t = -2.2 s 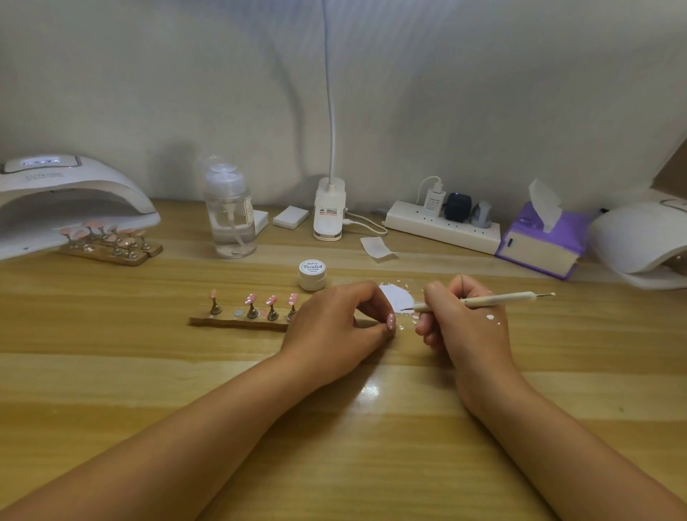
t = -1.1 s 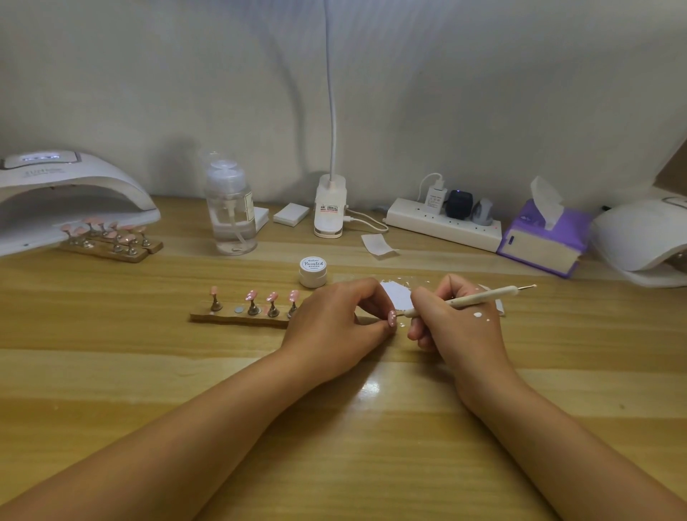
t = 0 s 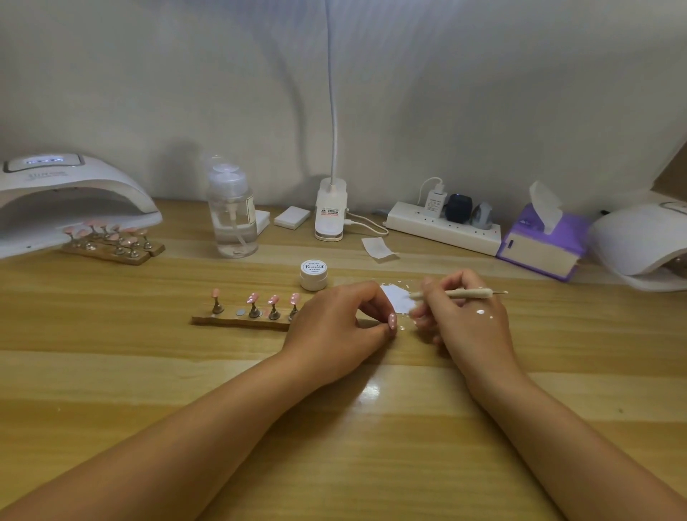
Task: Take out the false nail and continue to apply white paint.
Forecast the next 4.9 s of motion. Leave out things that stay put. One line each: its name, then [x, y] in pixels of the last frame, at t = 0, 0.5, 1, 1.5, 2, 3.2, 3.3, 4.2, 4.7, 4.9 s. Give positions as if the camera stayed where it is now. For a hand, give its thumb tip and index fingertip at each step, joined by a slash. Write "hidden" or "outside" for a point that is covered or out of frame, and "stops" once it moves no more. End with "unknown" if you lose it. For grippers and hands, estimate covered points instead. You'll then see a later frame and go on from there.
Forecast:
white dotting pen: [457, 293] [478, 303] [469, 306] [472, 304] [469, 305] [473, 305] [468, 305] stops
right hand: [425, 276]/[433, 292] [422, 292]/[438, 302] [413, 297]/[432, 308] [419, 294]/[444, 312] [416, 295]/[441, 313] [420, 295]/[442, 311] [416, 296]/[438, 310] [423, 300]/[448, 323] [416, 297]/[440, 315] [415, 300]/[435, 315]

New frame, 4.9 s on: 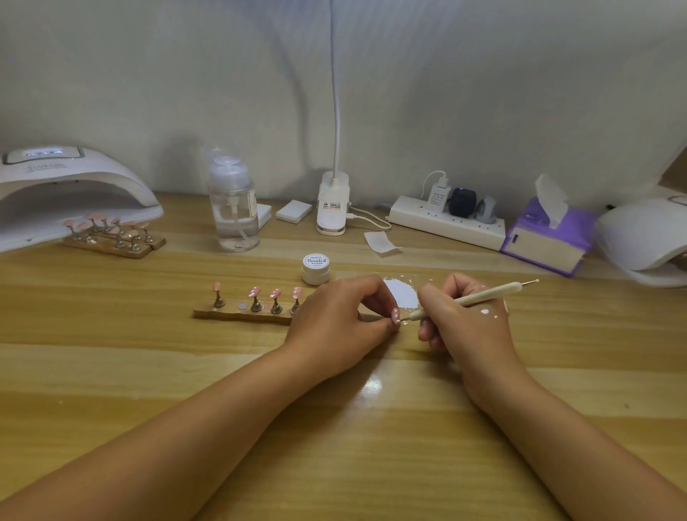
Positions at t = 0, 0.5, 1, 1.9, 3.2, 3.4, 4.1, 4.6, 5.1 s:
white dotting pen: [469, 300] [470, 300] [475, 299] [481, 298] [471, 294] [472, 294] [449, 274] [448, 277] [484, 278]
pink false nail on metal stand: [395, 316] [396, 317] [396, 317] [395, 317] [230, 266] [235, 288] [236, 298] stops
pink false nail on metal stand: [218, 295] [218, 295] [218, 295] [218, 295] [218, 295] [218, 295] [218, 291] [212, 277] [381, 275]
left hand: [398, 319]/[395, 319] [397, 319]/[396, 318] [397, 319]/[396, 318] [396, 320]/[396, 320] [238, 281]/[234, 271] [241, 301]/[242, 291] [223, 308]/[221, 297] [213, 290]/[210, 282] [386, 280]/[392, 277]
right hand: [419, 294]/[439, 310] [421, 292]/[441, 307] [425, 289]/[446, 306] [434, 281]/[449, 299] [433, 269]/[437, 272] [430, 273]/[433, 274] [453, 265]/[438, 259] [457, 253]/[476, 256] [482, 248]/[461, 270]

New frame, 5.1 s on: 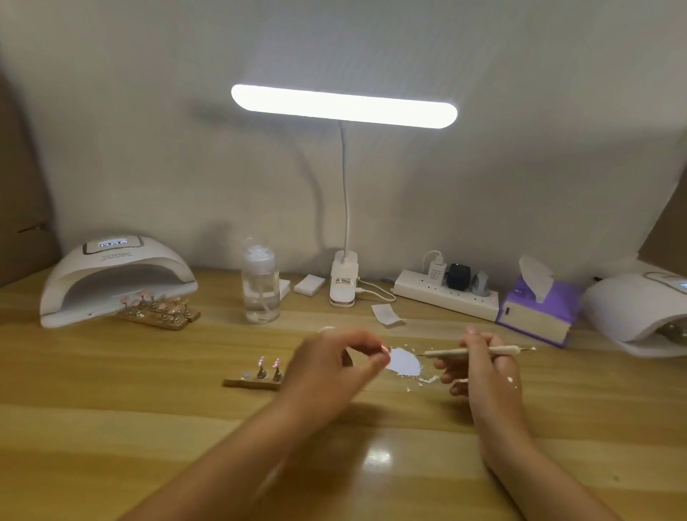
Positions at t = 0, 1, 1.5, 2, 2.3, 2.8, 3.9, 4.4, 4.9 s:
white dotting pen: [474, 351] [453, 362] [467, 356] [464, 371] [458, 375] [455, 375] [450, 362] [462, 367] [460, 379]
pink false nail on metal stand: [384, 350] [393, 383] stops
left hand: [389, 354]/[393, 352] [398, 386]/[392, 386] [398, 386]/[392, 382] [392, 389]/[396, 384] [393, 390]/[394, 387] [393, 390]/[395, 391] stops
right hand: [470, 325]/[454, 344] [419, 352]/[430, 368] [439, 336]/[442, 346] [416, 356]/[426, 372] [413, 367]/[427, 378] [410, 370]/[420, 377] [426, 351]/[431, 358] [426, 336]/[426, 341] [411, 373]/[429, 381]

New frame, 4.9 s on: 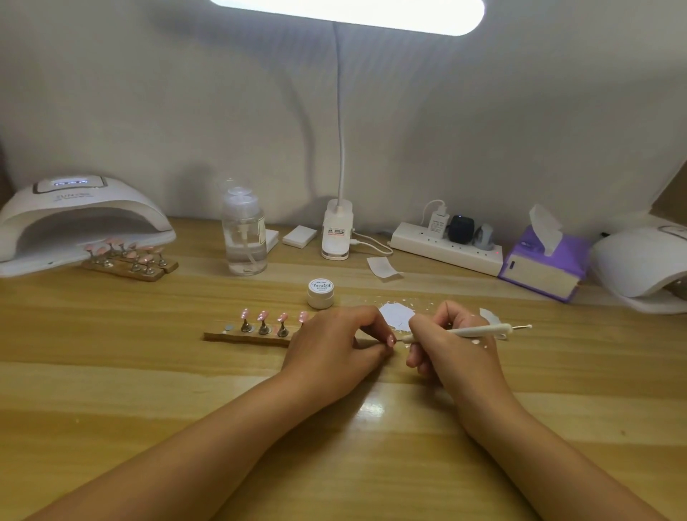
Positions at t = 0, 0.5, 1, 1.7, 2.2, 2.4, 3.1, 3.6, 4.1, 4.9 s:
white dotting pen: [465, 333] [462, 333] [466, 333] [460, 318] [450, 327] [477, 321] [464, 333] [464, 333] [463, 309] [464, 318]
right hand: [411, 327]/[432, 335] [410, 328]/[429, 336] [414, 327]/[433, 336] [428, 299]/[437, 312] [419, 318]/[430, 328] [439, 285]/[440, 293] [411, 329]/[427, 341] [412, 329]/[430, 341] [431, 285]/[434, 301] [428, 289]/[433, 290]

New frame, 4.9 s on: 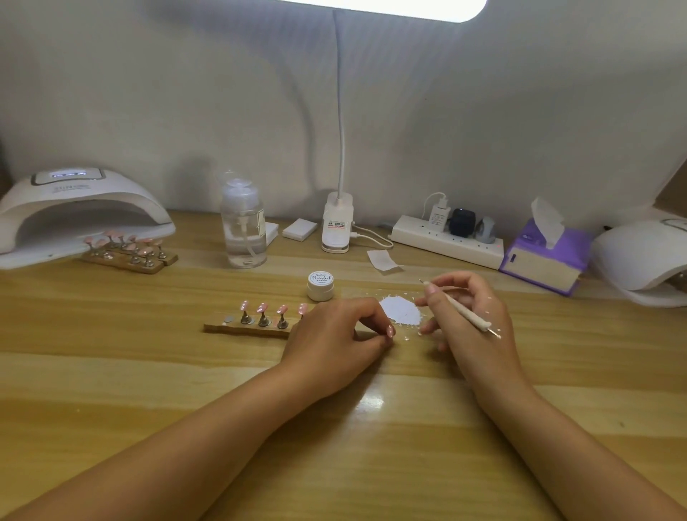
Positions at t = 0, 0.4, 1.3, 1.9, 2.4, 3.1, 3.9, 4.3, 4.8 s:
right hand: [428, 281]/[433, 283] [415, 311]/[433, 324] [408, 314]/[422, 324] [415, 312]/[433, 324] [411, 317]/[429, 327] [412, 315]/[431, 326] [412, 319]/[428, 331] [412, 318]/[426, 330] [413, 316]/[433, 328]

